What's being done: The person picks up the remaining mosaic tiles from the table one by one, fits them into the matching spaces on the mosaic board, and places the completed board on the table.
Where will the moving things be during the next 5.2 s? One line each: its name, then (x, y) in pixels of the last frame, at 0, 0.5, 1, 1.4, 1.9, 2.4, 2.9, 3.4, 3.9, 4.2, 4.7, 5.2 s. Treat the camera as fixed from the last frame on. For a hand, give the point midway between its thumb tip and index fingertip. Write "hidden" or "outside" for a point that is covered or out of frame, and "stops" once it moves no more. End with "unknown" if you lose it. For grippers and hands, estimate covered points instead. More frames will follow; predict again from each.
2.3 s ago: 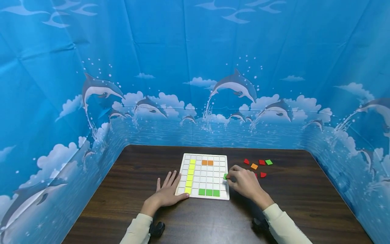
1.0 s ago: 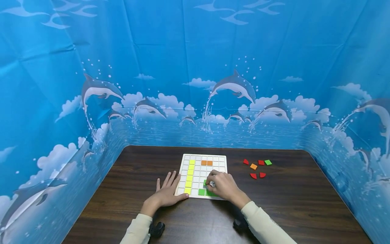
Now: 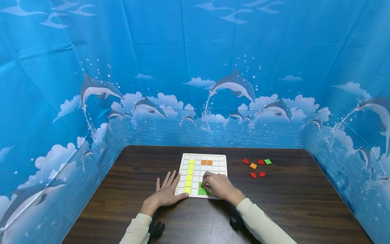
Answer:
right hand: (198, 187) (198, 187) (199, 187) (203, 185) (214, 182) (231, 175) (248, 171) (259, 167) (264, 164) stops

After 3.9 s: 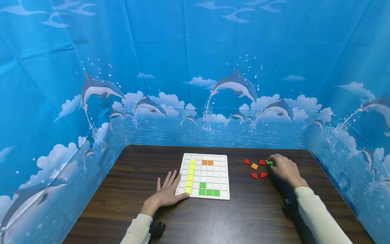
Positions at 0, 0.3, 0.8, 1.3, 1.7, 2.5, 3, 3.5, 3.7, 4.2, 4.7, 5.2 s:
green square tile: (269, 162) (269, 162) (269, 163) (269, 164) (270, 164) (270, 166) (269, 166) (267, 167) (266, 167) (262, 167) (255, 166) (249, 167)
right hand: (265, 164) (267, 164) (266, 165) (266, 167) (267, 168) (267, 169) (266, 170) (264, 170) (262, 170) (259, 170) (253, 171) (245, 171)

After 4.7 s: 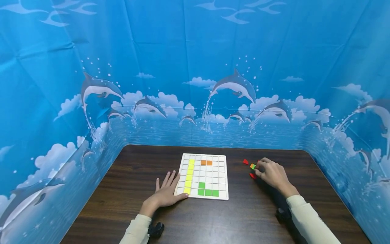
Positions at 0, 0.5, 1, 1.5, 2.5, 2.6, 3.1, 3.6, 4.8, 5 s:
green square tile: (254, 167) (248, 167) (242, 167) (237, 168) (226, 171) (224, 172) (217, 173) (212, 175) (203, 177) (203, 178)
right hand: (251, 171) (244, 171) (239, 172) (234, 173) (222, 176) (220, 176) (214, 177) (208, 179) (198, 180) (197, 180)

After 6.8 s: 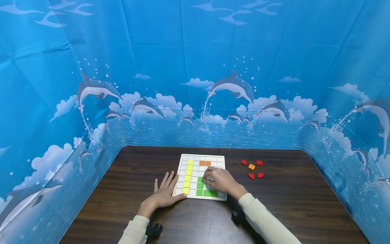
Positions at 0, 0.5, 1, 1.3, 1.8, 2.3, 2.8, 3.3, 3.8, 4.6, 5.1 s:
red quarter-circle tile: (252, 176) (252, 176) (252, 176) (252, 176) (252, 176) (252, 176) (251, 176) (252, 176) (250, 173) (235, 173) (226, 172)
right hand: (199, 181) (207, 180) (218, 179) (226, 178) (236, 178) (246, 176) (248, 178) (248, 177) (244, 173) (232, 172) (223, 172)

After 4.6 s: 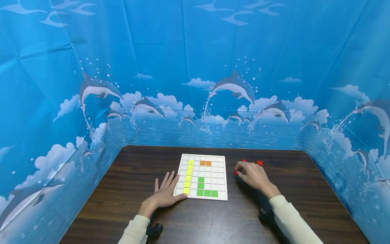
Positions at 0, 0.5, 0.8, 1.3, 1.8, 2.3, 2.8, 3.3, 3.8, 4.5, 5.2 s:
red quarter-circle tile: (236, 173) (226, 172) (221, 172) (213, 172) (206, 172) (202, 174) stops
right hand: (232, 173) (223, 172) (217, 172) (208, 171) (202, 172) (198, 173) (196, 175) (197, 175) (199, 175) (218, 169) (239, 164)

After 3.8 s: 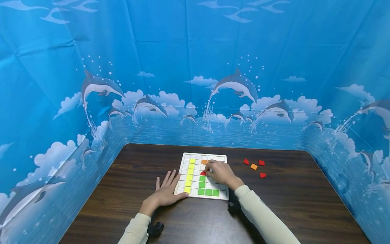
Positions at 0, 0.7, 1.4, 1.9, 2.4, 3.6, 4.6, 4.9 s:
right hand: (201, 174) (219, 168) (240, 163) (250, 161) (257, 162) (258, 165) (256, 165) (254, 165)

